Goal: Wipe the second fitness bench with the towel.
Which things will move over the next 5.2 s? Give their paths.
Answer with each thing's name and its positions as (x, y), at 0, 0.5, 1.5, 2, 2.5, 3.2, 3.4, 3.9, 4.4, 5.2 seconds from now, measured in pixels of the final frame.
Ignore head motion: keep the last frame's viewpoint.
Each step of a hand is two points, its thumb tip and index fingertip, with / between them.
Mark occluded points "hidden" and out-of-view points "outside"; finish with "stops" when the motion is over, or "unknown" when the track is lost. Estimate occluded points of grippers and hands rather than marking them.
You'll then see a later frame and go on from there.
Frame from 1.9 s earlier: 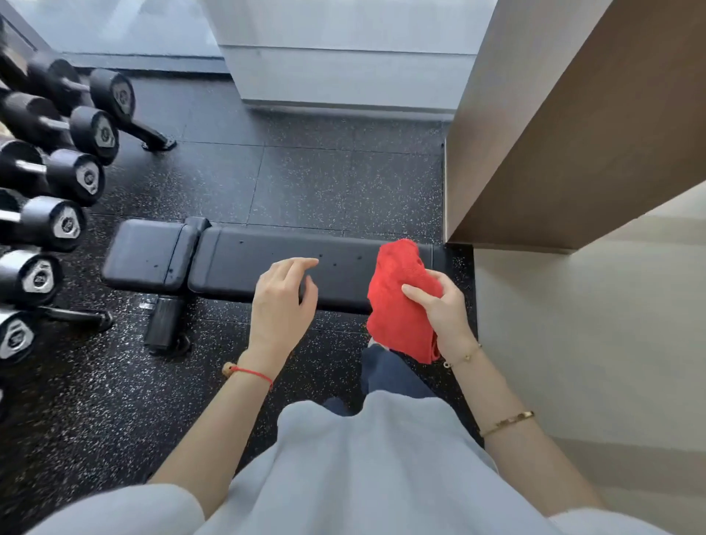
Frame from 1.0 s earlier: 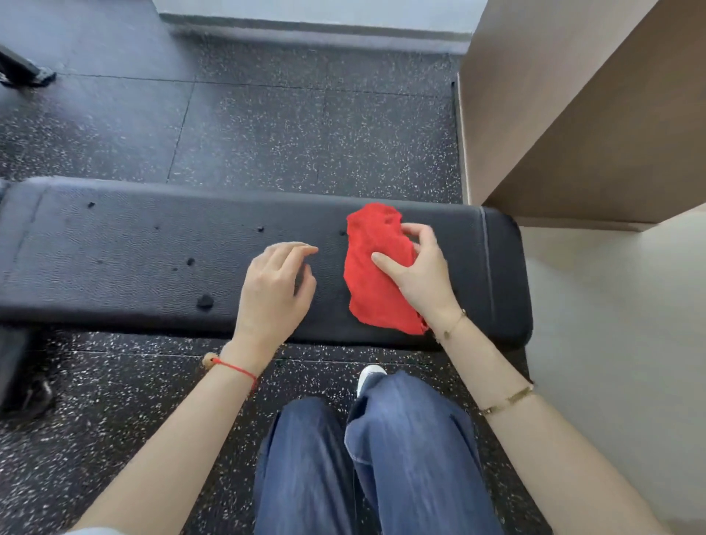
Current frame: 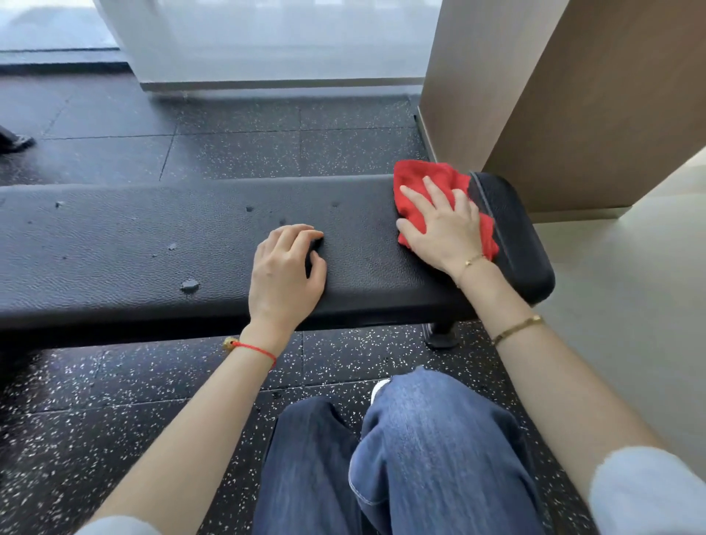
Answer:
red towel: (441, 210) (469, 206) (496, 232) (464, 244) (423, 245) (432, 248) (492, 215) (470, 250) (491, 226) (433, 231)
right hand: (400, 221)/(405, 189) (438, 210)/(436, 185) (471, 240)/(466, 211) (445, 261)/(434, 229) (405, 268)/(389, 237) (414, 271)/(398, 238) (467, 221)/(461, 194) (450, 269)/(437, 236) (463, 234)/(458, 206) (411, 247)/(396, 219)

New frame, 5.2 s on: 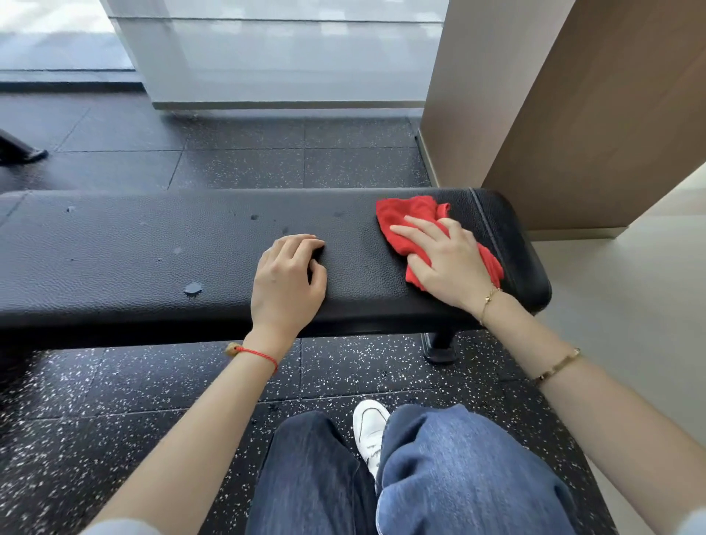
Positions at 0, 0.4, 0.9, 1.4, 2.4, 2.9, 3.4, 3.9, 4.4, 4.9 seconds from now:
red towel: (431, 240) (354, 228) (360, 229) (292, 218) (227, 226) (241, 225) (299, 203) (348, 228) (387, 249) (381, 259)
left hand: (311, 263)/(317, 248) (310, 266)/(316, 249) (308, 265)/(315, 251) (144, 260)/(149, 241) (130, 264)/(145, 249) (130, 265)/(146, 249) (136, 267)/(147, 250) (150, 263)/(158, 252) (270, 260)/(270, 243) (271, 266)/(269, 246)
right hand: (409, 256)/(396, 229) (339, 250)/(321, 223) (345, 249)/(325, 221) (273, 237)/(255, 211) (201, 245)/(184, 221) (215, 244)/(199, 220) (266, 208)/(264, 184) (322, 244)/(313, 215) (365, 265)/(353, 236) (362, 280)/(346, 249)

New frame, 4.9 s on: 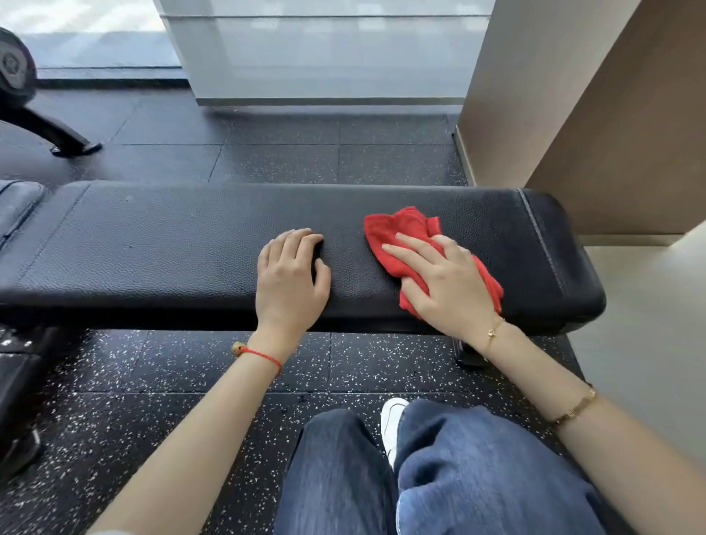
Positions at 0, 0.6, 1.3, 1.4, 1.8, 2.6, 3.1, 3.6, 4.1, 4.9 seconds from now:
red towel: (426, 259) (427, 265) (518, 271) (555, 270) (558, 252) (506, 220) (455, 208) (371, 238) (241, 262) (221, 212)
left hand: (316, 261)/(313, 241) (317, 263)/(314, 242) (411, 260)/(407, 240) (414, 261)/(410, 242) (415, 263)/(410, 245) (405, 259)/(407, 242) (361, 236)/(362, 221) (241, 245)/(246, 228) (110, 253)/(118, 232) (71, 248)/(84, 231)
right hand: (406, 279)/(390, 248) (406, 287)/(389, 254) (489, 280)/(481, 248) (527, 275)/(524, 246) (529, 259)/(521, 230) (480, 226)/(471, 200) (430, 223)/(423, 196) (348, 253)/(337, 223) (219, 282)/(212, 252) (191, 219)/(193, 193)

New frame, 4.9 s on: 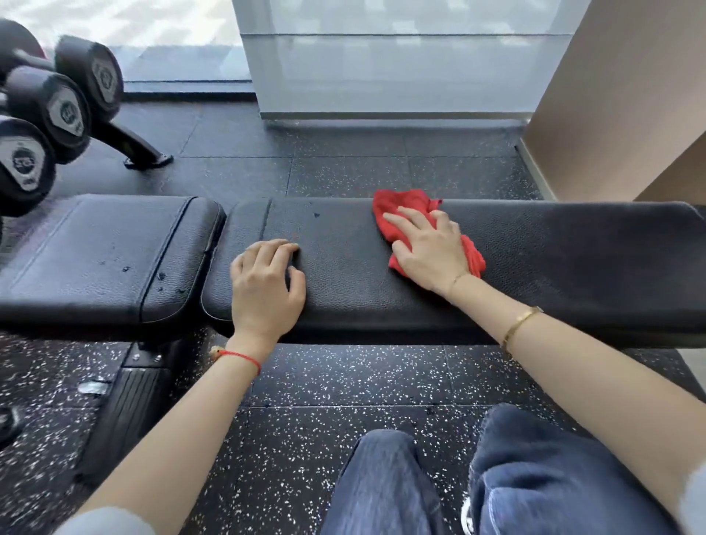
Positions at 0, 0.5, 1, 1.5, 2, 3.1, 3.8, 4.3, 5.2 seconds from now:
red towel: (422, 233) (377, 245) (319, 231) (377, 272) (435, 268) (510, 254) (509, 256) (491, 269) (662, 259)
left hand: (291, 269)/(292, 251) (290, 272)/(292, 253) (286, 271)/(287, 256) (287, 271)/(289, 252) (296, 267)/(294, 254) (395, 284)/(392, 259) (392, 282)/(387, 259) (393, 278)/(388, 258) (488, 270)/(473, 248)
right hand: (395, 240)/(386, 214) (354, 256)/(343, 228) (305, 247)/(283, 227) (355, 291)/(340, 259) (406, 280)/(399, 249) (485, 265)/(471, 236) (488, 270)/(469, 242) (471, 289)/(451, 258) (629, 258)/(626, 232)

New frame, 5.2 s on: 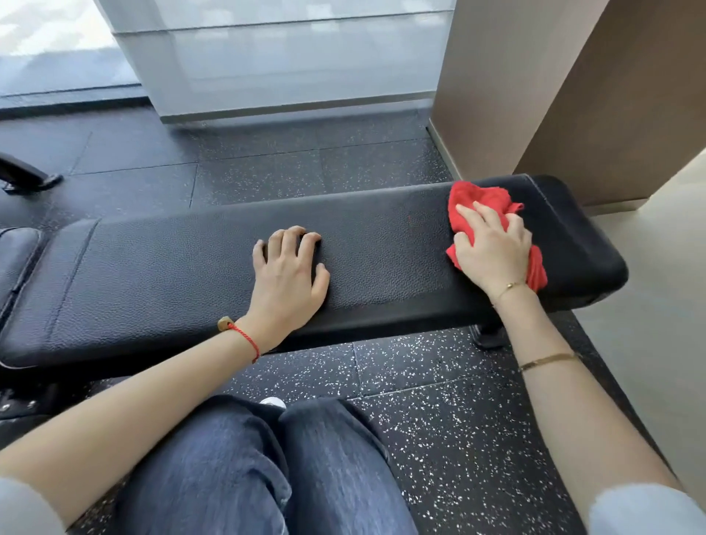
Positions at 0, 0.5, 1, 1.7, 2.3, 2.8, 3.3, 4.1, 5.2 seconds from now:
red towel: (492, 232) (498, 252) (409, 229) (370, 233) (347, 226) (184, 285) (132, 278) (143, 273) (256, 253)
left hand: (319, 267)/(312, 244) (319, 266)/(312, 244) (320, 266)/(314, 243) (312, 265)/(309, 248) (207, 290)/(211, 275) (65, 297)/(69, 273) (69, 297)/(80, 274) stops
right hand: (463, 235)/(463, 209) (470, 257)/(467, 226) (385, 246)/(376, 218) (345, 248)/(333, 220) (316, 235)/(311, 211) (159, 309)/(143, 278) (107, 298)/(100, 264) (114, 292)/(109, 259) (223, 257)/(228, 228)

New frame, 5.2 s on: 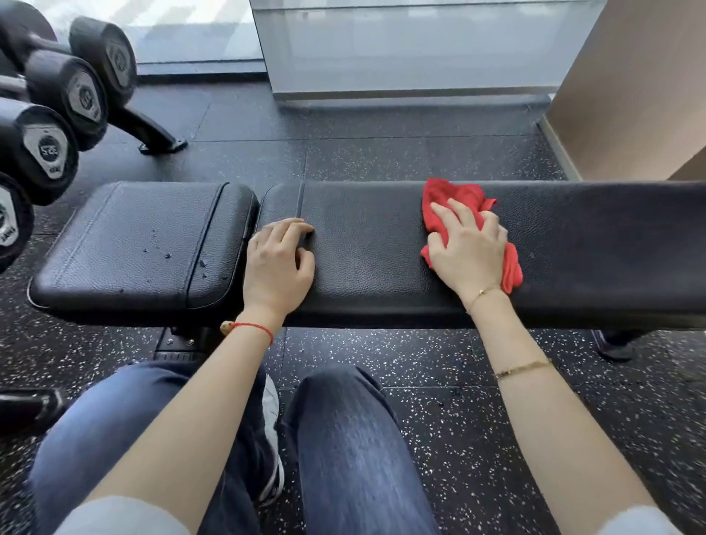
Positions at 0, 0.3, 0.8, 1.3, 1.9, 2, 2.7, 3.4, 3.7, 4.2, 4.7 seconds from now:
red towel: (468, 233) (391, 236) (474, 224) (485, 245) (539, 230) (537, 220) (561, 219) (563, 219) (507, 257) (454, 214) (327, 213)
left hand: (302, 251)/(309, 232) (302, 250)/(309, 232) (304, 252)/(306, 233) (334, 252)/(334, 234) (395, 250)/(395, 233) (395, 251)/(395, 233) (394, 251)/(395, 233) (395, 251)/(395, 232) (396, 252)/(397, 234) (389, 253)/(394, 239) (223, 248)/(227, 229)
right hand: (436, 233)/(436, 206) (362, 249)/(356, 219) (440, 224)/(442, 197) (457, 251)/(451, 221) (508, 229)/(507, 203) (504, 217)/(506, 193) (528, 212)/(532, 191) (530, 215)/(532, 193) (485, 271)/(471, 239) (428, 222)/(420, 196) (301, 226)/(289, 203)

